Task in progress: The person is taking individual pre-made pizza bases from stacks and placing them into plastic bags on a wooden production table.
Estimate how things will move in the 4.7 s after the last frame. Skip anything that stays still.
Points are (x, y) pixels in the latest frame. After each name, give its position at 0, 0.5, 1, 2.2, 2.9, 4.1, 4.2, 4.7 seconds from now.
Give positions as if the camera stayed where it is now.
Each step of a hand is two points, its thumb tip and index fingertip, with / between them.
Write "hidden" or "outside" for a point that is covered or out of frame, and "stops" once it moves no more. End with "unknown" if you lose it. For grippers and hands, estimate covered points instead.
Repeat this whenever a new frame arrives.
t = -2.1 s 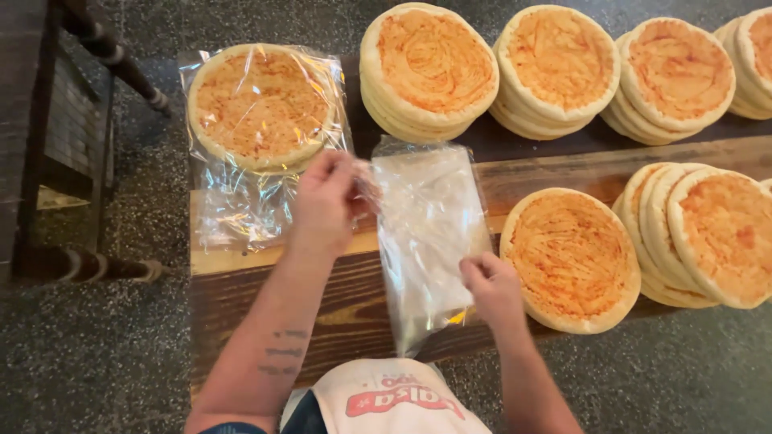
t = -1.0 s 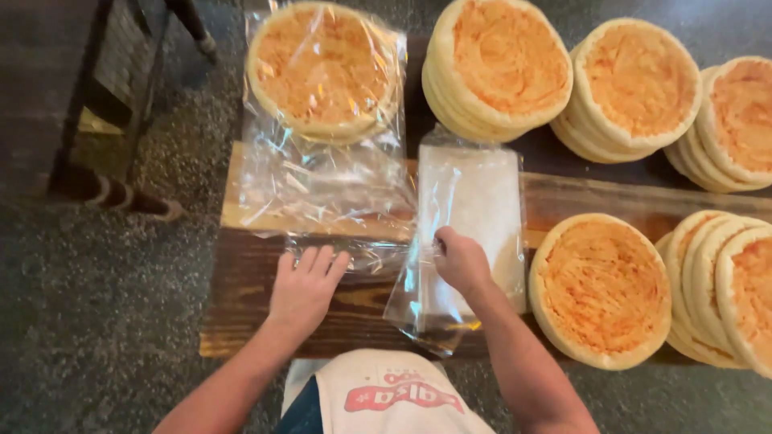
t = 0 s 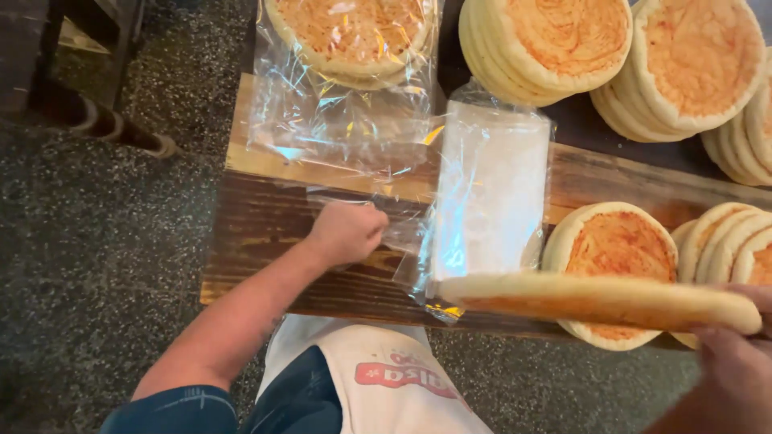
sauced pizza base: (600, 301) (512, 295) (385, 276) (438, 264) outside outside stops
clear plastic bag: (374, 211) (368, 216) (357, 189) (428, 242) (353, 3) (361, 22) stops
clear plastic bag: hidden hidden hidden hidden hidden (492, 230) (493, 224) (511, 223)
left hand: (376, 227)/(366, 233) (369, 228)/(361, 233) (356, 198)/(343, 198) (228, 268)/(198, 337) (236, 53)/(242, 29) (472, 269)/(468, 265) (464, 264)/(460, 260) (517, 271)/(512, 261)
right hand: (697, 326)/(710, 289) (574, 351)/(575, 362) (430, 324)/(428, 319) (690, 247)/(697, 240) (463, 132)/(474, 101) (511, 273)/(514, 272) (505, 272)/(510, 278) (512, 248)/(507, 264)

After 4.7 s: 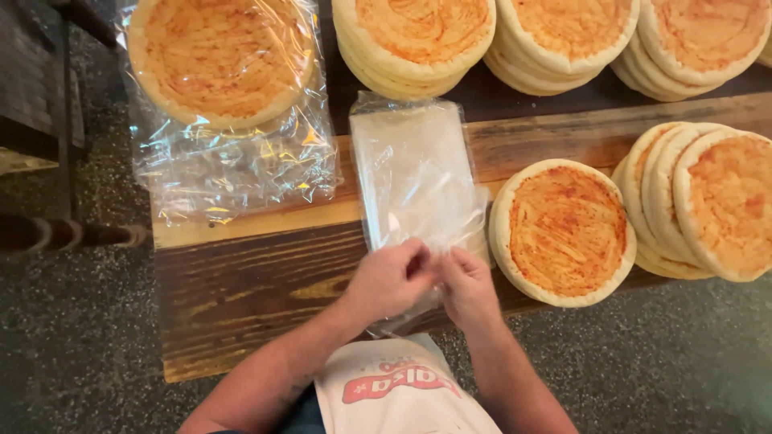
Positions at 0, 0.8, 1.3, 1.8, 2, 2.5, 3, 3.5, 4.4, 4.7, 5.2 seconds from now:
sauced pizza base: (564, 233) (564, 233) (564, 233) (564, 233) (564, 233) (564, 233) (564, 233) (563, 234) (352, 275) (340, 284) (332, 273)
clear plastic bag: (422, 229) (304, 233) (320, 252) (346, 259) (344, 254) (373, 233) (361, 205) (308, 204) (344, 195) (332, 220) (332, 273)
left hand: (435, 276)/(430, 267) (195, 213)/(165, 191) (236, 227)/(185, 212) (251, 271)/(258, 274) (260, 257)/(261, 265) (292, 177)/(281, 201) (240, 165)/(247, 157) (298, 261)/(295, 244) (319, 213)/(325, 208) (302, 251)/(309, 234) (262, 344)/(258, 343)
right hand: (435, 251)/(435, 268) (414, 229)/(424, 239) (426, 250)/(425, 258) (451, 249)/(443, 264) (446, 244)/(461, 228) (437, 259)/(440, 272) (461, 220)/(477, 219) (524, 193)/(535, 161) (410, 294)/(412, 282) (384, 221)/(380, 204) (419, 314)/(426, 318)

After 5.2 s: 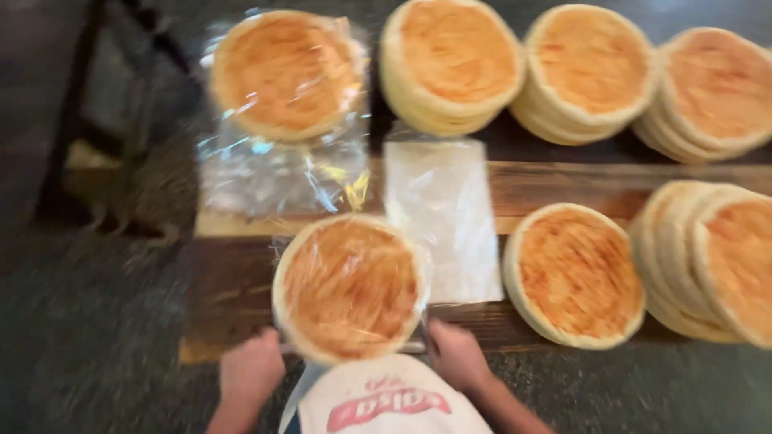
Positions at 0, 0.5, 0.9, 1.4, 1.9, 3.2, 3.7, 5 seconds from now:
sauced pizza base: (350, 289) (304, 292) outside (278, 76) (287, 79) stops
clear plastic bag: (350, 289) (307, 254) (217, 25) (285, 107) stops
clear plastic bag: hidden hidden hidden hidden hidden (481, 238) (432, 201) (414, 213)
left hand: (273, 351)/(269, 350) (114, 167)/(123, 210) (59, 80)/(109, 96) (303, 160)/(301, 112) (458, 287)/(456, 283) (474, 204)/(464, 220) (461, 257)/(446, 248) (400, 264)/(400, 262)
right hand: (429, 342)/(436, 346) (533, 158)/(526, 148) (473, 109)/(453, 89) (433, 280)/(437, 266) (442, 320)/(433, 312) (572, 228)/(565, 242) (455, 237)/(462, 248) (570, 240)/(574, 201)

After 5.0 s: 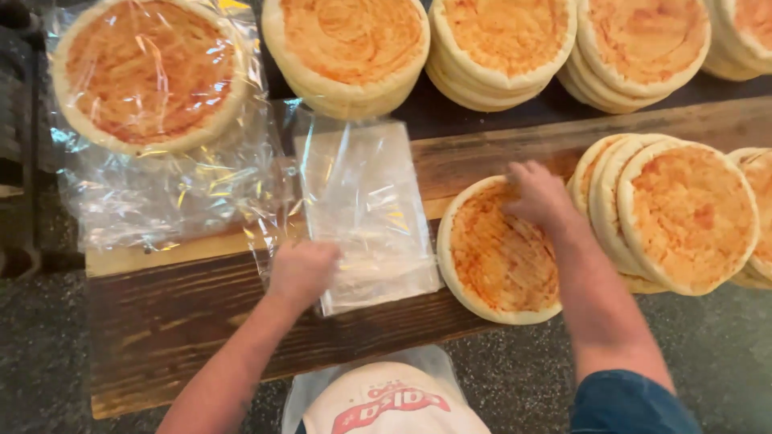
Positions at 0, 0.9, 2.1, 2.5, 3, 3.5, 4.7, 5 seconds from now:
sauced pizza base: (508, 250) (356, 294) outside (124, 60) stops
clear plastic bag: (338, 205) (341, 200) outside (150, 100) stops
clear plastic bag: hidden hidden hidden hidden hidden hidden (352, 277) (450, 256)
left hand: (331, 262)/(330, 260) (346, 247)/(352, 237) outside (163, 169)/(145, 112) (401, 267)/(383, 225) (345, 278)/(354, 275) (362, 290)/(366, 280) (420, 234)/(441, 229)
right hand: (509, 209)/(510, 167) (407, 245)/(453, 202) outside (308, 213)/(299, 184) (420, 274)/(419, 272) (396, 327)/(388, 318) (415, 356)/(432, 370) (511, 257)/(521, 238)

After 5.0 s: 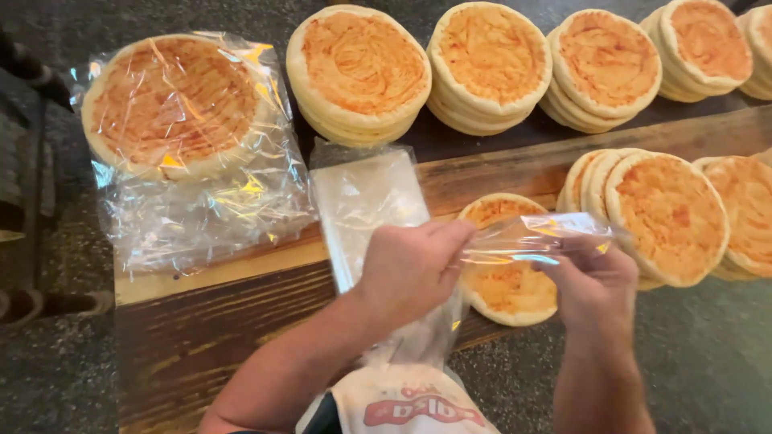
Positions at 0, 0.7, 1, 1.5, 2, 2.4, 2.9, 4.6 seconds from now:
sauced pizza base: (507, 259) (507, 259) (507, 259) (507, 259) (507, 259) (503, 273) (498, 302) hidden
clear plastic bag: (489, 259) (406, 229) (404, 218) (375, 247) (372, 207) (356, 222) (372, 215) hidden
left hand: (465, 240)/(481, 235) (428, 163)/(425, 133) (456, 269)/(444, 256) (431, 249)/(422, 258) (345, 232)/(346, 237) (360, 259)/(354, 266) (388, 233)/(390, 238) unknown
right hand: (538, 257)/(545, 240) (479, 220)/(479, 221) (447, 246)/(449, 260) (430, 293)/(461, 249) (442, 262)/(445, 257) (510, 230)/(514, 213) (567, 301)/(566, 283) unknown

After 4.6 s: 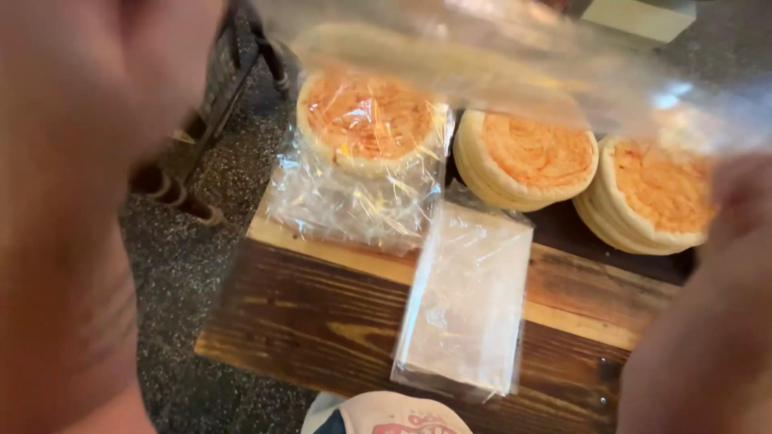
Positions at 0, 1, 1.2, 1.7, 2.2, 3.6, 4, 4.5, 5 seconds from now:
sauced pizza base: outside outside outside outside outside (534, 128) stops
pack of clear plastic bags: (466, 298) (531, 334) (550, 323) (555, 317) (550, 324) stops

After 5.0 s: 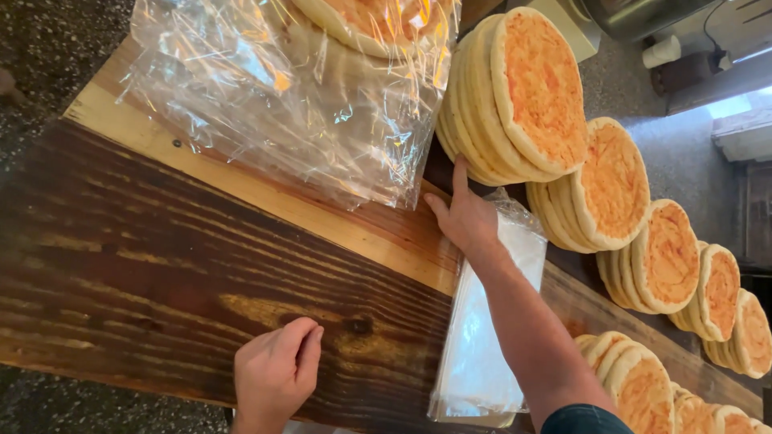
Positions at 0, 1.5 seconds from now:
right hand: (429, 195)/(460, 155) (471, 194)/(508, 156)

